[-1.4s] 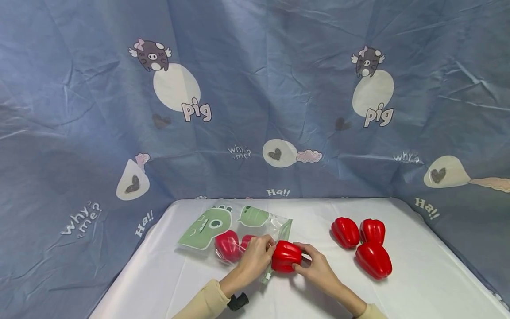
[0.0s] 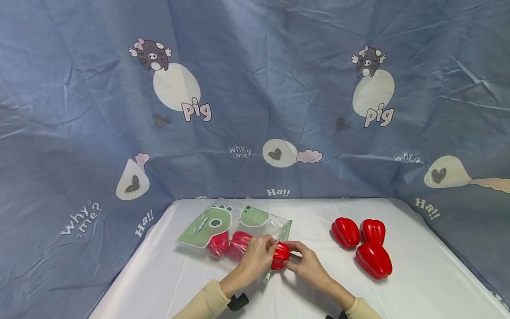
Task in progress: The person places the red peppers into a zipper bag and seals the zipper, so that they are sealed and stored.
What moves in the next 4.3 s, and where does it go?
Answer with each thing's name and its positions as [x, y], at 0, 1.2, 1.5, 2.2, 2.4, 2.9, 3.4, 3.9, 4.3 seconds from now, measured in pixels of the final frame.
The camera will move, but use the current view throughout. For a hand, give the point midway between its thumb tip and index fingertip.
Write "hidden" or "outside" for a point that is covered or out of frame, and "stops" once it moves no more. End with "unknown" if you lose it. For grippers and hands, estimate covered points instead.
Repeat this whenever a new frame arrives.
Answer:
red bell pepper: [277, 255] [265, 252] stops
right hand: [278, 253] [268, 256] [275, 253] [289, 264] [295, 266] [312, 269] [333, 262] [356, 250] [370, 247]

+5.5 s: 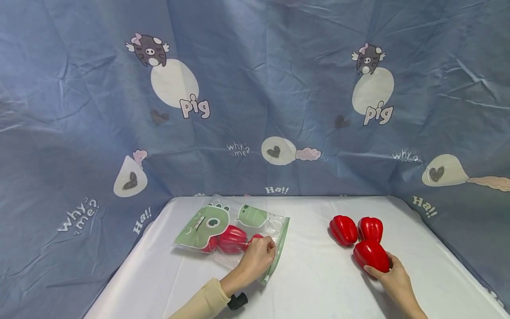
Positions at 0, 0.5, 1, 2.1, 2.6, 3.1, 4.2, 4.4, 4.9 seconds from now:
red bell pepper: [371, 257] [371, 255] [369, 253] [351, 247] [338, 244] [321, 241] [294, 242] [291, 242] [287, 243]
right hand: [370, 259] [371, 255] [370, 253] [352, 247] [339, 244] [321, 241] [294, 243] [290, 242] [287, 242]

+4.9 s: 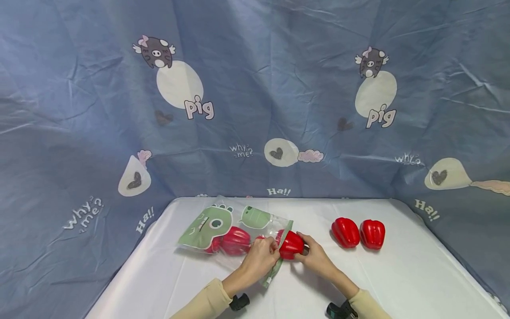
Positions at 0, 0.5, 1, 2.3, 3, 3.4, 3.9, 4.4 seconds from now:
red bell pepper: [289, 245] [287, 242] [283, 241] [271, 235] stops
right hand: [289, 243] [291, 243] [288, 241] [278, 240] [287, 243] [295, 245] [307, 244] [320, 236]

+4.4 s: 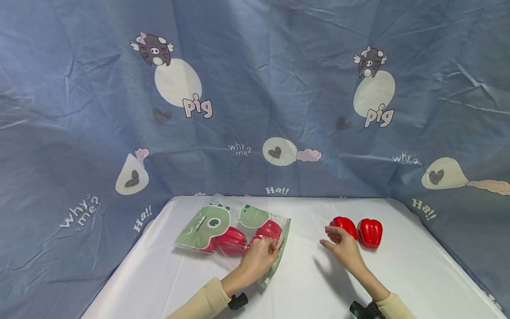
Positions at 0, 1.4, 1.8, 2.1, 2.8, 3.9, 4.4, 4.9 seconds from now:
red bell pepper: [343, 231] [343, 232] [343, 231] [343, 232] [340, 231] [322, 233] [312, 239] [302, 245]
right hand: [318, 235] [346, 230] [346, 232] [345, 234] [341, 235] [326, 236] [315, 242] [306, 246]

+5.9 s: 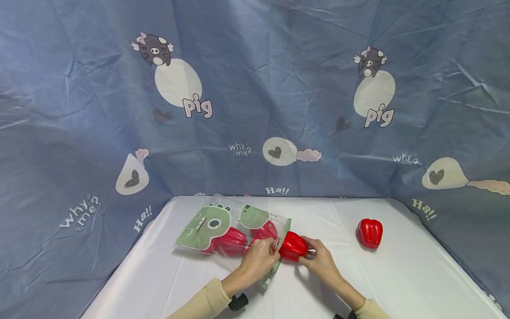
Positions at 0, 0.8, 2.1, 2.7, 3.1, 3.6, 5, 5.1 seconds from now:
red bell pepper: [292, 246] [285, 242] [277, 235] [272, 233] stops
right hand: [295, 247] [290, 245] [282, 239] [278, 239] [278, 240] [283, 242] [337, 227] [342, 226]

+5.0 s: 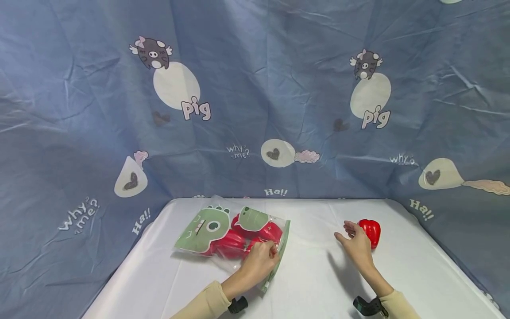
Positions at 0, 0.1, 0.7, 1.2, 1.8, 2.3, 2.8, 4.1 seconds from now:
red bell pepper: [368, 234] [368, 234] [368, 234] [368, 233] [368, 233] [367, 232] [363, 232] [323, 237]
right hand: [335, 227] [341, 227] [360, 228] [366, 232] [367, 238] [368, 237] [365, 236] [326, 240]

